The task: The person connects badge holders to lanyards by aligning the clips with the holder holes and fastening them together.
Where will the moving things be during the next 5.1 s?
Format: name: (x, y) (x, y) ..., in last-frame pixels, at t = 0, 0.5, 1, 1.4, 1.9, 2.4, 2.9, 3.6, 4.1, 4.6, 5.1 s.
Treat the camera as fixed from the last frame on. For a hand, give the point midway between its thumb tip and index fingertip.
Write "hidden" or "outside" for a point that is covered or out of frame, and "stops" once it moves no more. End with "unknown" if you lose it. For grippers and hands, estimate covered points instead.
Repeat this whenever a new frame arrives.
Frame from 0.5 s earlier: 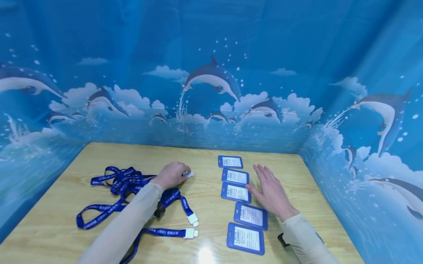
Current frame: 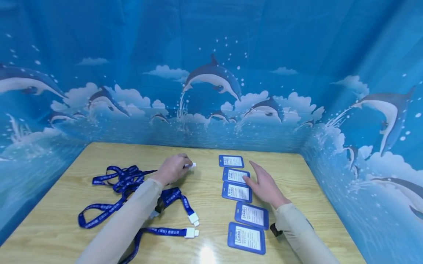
blue lanyard with white clip: (131, 175) (132, 175) (133, 175) (134, 175) (136, 175) (137, 175) (140, 176) (140, 176) (141, 175) stops
left hand: (191, 169) (192, 165) (194, 165) (195, 165) (198, 164) (200, 164) (203, 164) (204, 164) (205, 164) stops
right hand: (247, 169) (238, 161) (234, 165) stops

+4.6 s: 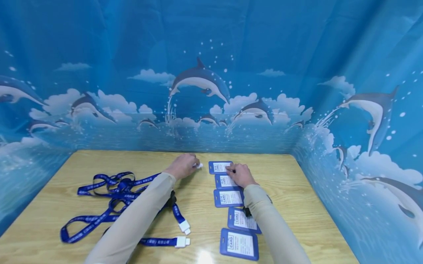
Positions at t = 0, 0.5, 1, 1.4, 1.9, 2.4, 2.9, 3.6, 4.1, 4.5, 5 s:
blue lanyard with white clip: (130, 183) (132, 182) (133, 181) (135, 180) (136, 180) (136, 180) (140, 178) (136, 180) (123, 194) stops
left hand: (197, 168) (199, 169) (201, 168) (201, 169) (202, 169) (202, 170) (204, 170) (204, 163) (191, 158) (171, 178) (166, 185)
right hand: (225, 169) (225, 169) (225, 169) (225, 169) (223, 169) (222, 170) (220, 170) (227, 163) (234, 165) (237, 172) (240, 176)

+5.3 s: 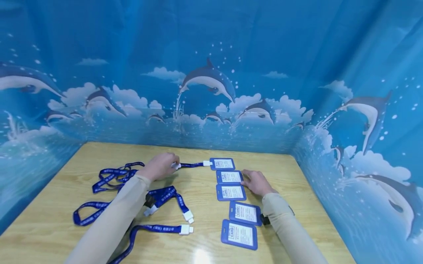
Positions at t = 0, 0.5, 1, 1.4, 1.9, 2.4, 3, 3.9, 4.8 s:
blue lanyard with white clip: (122, 180) (125, 180) (134, 180) (139, 181) (142, 182) (143, 182) (146, 182) (151, 180) (157, 178)
left hand: (177, 169) (186, 167) (192, 170) (196, 173) (199, 173) (200, 174) (202, 175) (205, 176) (207, 179)

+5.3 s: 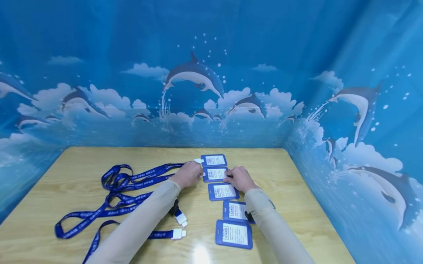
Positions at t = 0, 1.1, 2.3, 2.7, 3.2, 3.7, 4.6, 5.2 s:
blue lanyard with white clip: (96, 214) (96, 214) (95, 214) (95, 214) (101, 211) (104, 207) (106, 205) (107, 204)
left hand: (201, 177) (193, 157) (142, 213) (148, 197) (163, 182) (167, 176) (161, 193) (174, 180)
right hand: (224, 177) (230, 176) (234, 183) (234, 184) (233, 184) (231, 187) stops

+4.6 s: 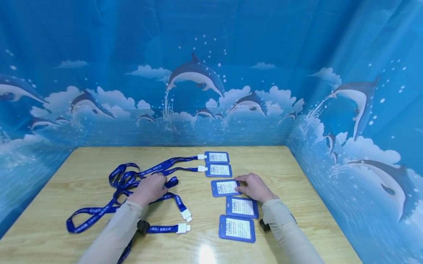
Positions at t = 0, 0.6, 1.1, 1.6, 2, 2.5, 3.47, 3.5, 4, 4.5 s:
blue badge holder: (226, 188) (226, 188) (226, 188) (226, 188) (224, 187) (223, 186) (218, 186) stops
blue lanyard with white clip: (114, 202) (115, 200) (117, 200) (117, 200) (118, 199) (126, 195) (131, 196) stops
left hand: (165, 190) (178, 176) (185, 180) (185, 178) (188, 179) (194, 185) (199, 190) (200, 190) (200, 190) (201, 184)
right hand: (234, 185) (234, 185) (234, 185) (233, 186) (231, 186) (230, 186) (226, 186) stops

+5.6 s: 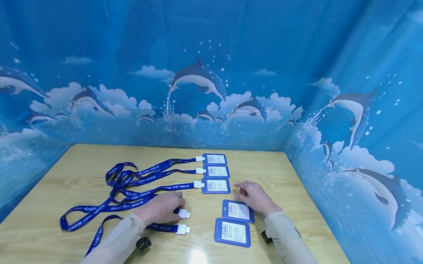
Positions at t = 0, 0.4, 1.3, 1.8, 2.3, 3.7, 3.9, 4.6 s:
blue badge holder: (238, 211) (238, 211) (233, 206) (229, 206) (226, 205) (221, 202) stops
blue lanyard with white clip: (128, 206) (123, 207) (126, 207) (129, 206) (132, 206) (137, 205) (137, 205) (133, 205)
left hand: (181, 217) (182, 203) (186, 200) (191, 200) (197, 200) (203, 202) (204, 200) (194, 206)
right hand: (234, 192) (244, 210) (240, 209) (236, 208) (233, 207) (228, 203) stops

